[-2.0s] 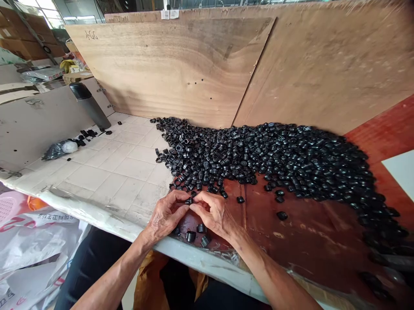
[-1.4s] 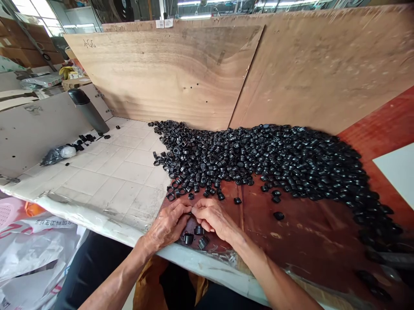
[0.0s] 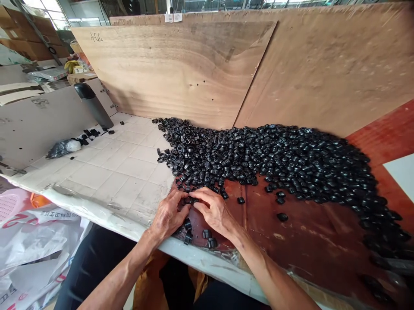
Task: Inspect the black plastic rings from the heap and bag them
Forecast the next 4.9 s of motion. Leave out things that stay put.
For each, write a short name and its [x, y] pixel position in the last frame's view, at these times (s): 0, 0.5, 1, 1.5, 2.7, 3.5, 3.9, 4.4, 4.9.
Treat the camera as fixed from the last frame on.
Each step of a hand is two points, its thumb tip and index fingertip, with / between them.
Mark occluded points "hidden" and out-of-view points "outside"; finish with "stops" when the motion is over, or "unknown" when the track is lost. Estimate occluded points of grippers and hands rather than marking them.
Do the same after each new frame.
black plastic ring: [188, 201] [191, 200] [191, 200] [190, 204] [191, 202] [196, 221] stops
left hand: [186, 204]/[189, 196] [189, 205]/[189, 196] [190, 206]/[190, 199] [190, 208]/[192, 201] [190, 207]/[192, 201] [193, 202]/[195, 191] [192, 199]/[193, 201] [191, 202]/[191, 197] [196, 204]/[193, 196]
right hand: [197, 203]/[188, 195] [197, 203]/[191, 195] [193, 201]/[192, 194] [194, 198]/[200, 213] [194, 203]/[195, 205] [209, 199]/[204, 192] [207, 197]/[205, 195] [206, 199]/[204, 196] [201, 197]/[201, 198]

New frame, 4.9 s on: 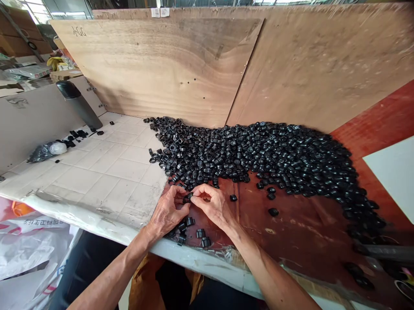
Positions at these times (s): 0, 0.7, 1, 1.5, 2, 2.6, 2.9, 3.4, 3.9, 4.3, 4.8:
black plastic ring: [188, 197] [188, 197] [189, 196] [188, 196] [187, 195] [194, 205] hidden hidden hidden hidden hidden
handful of black plastic rings: [188, 233] [188, 233] [188, 233] [188, 233] [188, 233] [188, 233] [188, 233] [179, 257] hidden hidden hidden
left hand: [189, 204]/[186, 196] [189, 202]/[189, 198] [189, 201]/[188, 196] [188, 201]/[187, 196] [186, 200]/[185, 194] [191, 207]/[196, 206] [186, 214]/[194, 212] [176, 245]/[185, 252] [172, 195]/[169, 186] [178, 198]/[179, 192] [178, 202]/[178, 194]
right hand: [194, 197]/[194, 198] [192, 195]/[191, 201] [191, 197]/[189, 195] [192, 196]/[188, 199] [191, 198]/[195, 207] [195, 195]/[197, 205] [196, 195]/[197, 211] [180, 263]/[177, 251] [212, 201]/[217, 190] [197, 200]/[198, 197] [183, 200]/[183, 195]

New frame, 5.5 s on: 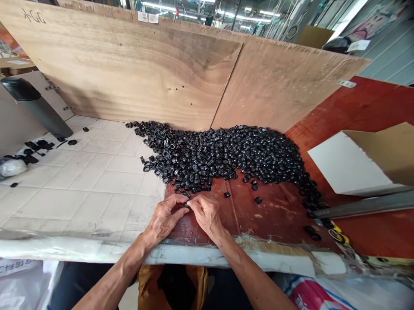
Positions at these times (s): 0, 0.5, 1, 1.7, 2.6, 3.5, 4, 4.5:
black plastic ring: [188, 204] [187, 201] [185, 202] [185, 204] [194, 218] stops
right hand: [190, 200]/[191, 207] [191, 202]/[188, 205] [188, 205]/[190, 209] [189, 207]/[188, 206] [203, 197]/[202, 190] [192, 205]/[186, 199] [190, 204]/[187, 201] [190, 203]/[189, 201]

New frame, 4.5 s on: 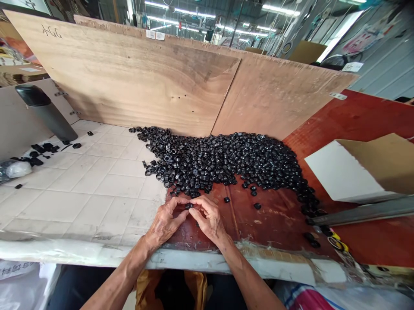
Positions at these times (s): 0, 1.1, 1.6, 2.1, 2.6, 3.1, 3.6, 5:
black plastic ring: [188, 206] [186, 207] [186, 205] [187, 204] [188, 206] [188, 208] [190, 216] [189, 235]
left hand: [187, 211]/[189, 203] [185, 212]/[187, 205] [184, 210]/[186, 204] [186, 209]/[187, 203] [186, 210]/[187, 204] [186, 212]/[188, 206] [183, 217]/[191, 217] [181, 209]/[186, 202]
right hand: [191, 207]/[190, 205] [191, 208]/[186, 208] [189, 208]/[191, 215] [193, 204]/[191, 208] [192, 208]/[190, 208] [191, 211]/[191, 211] [188, 210]/[195, 218] [198, 209]/[195, 205]

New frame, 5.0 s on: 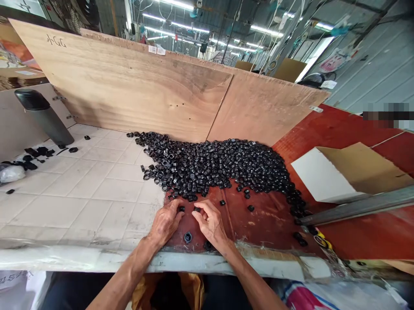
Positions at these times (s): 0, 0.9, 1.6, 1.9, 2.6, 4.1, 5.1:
black plastic ring: [181, 208] [178, 205] [184, 207] [184, 207] [184, 207] [182, 210] [202, 248]
left hand: [180, 213]/[185, 206] [176, 207]/[178, 202] [184, 210]/[185, 206] [184, 209]/[185, 206] [185, 211]/[185, 206] [183, 213]/[184, 207] [159, 181]/[149, 177]
right hand: [196, 212]/[193, 208] [187, 208]/[185, 205] [187, 208]/[184, 206] [188, 207]/[184, 205] [187, 208]/[184, 206] [186, 208]/[184, 210] [187, 211]/[191, 220]

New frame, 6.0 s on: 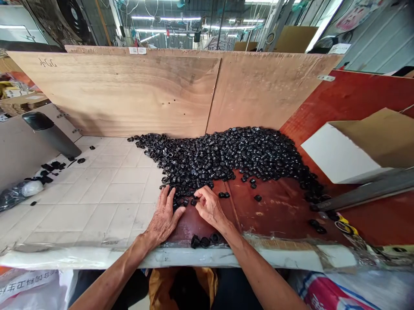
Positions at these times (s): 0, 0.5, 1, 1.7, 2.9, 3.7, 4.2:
black plastic ring: [193, 202] [194, 204] [185, 204] stops
left hand: [182, 206]/[175, 189] [183, 212]/[182, 211] [182, 209]/[181, 203] [184, 212]/[184, 206] [183, 212]/[184, 207] [180, 211]/[180, 204] [182, 210]/[181, 205]
right hand: [202, 204]/[197, 200] [197, 206]/[191, 204] [189, 207]/[187, 203] [187, 208]/[185, 208] [186, 202]/[192, 216] [184, 211]/[189, 216] [186, 209]/[185, 207]

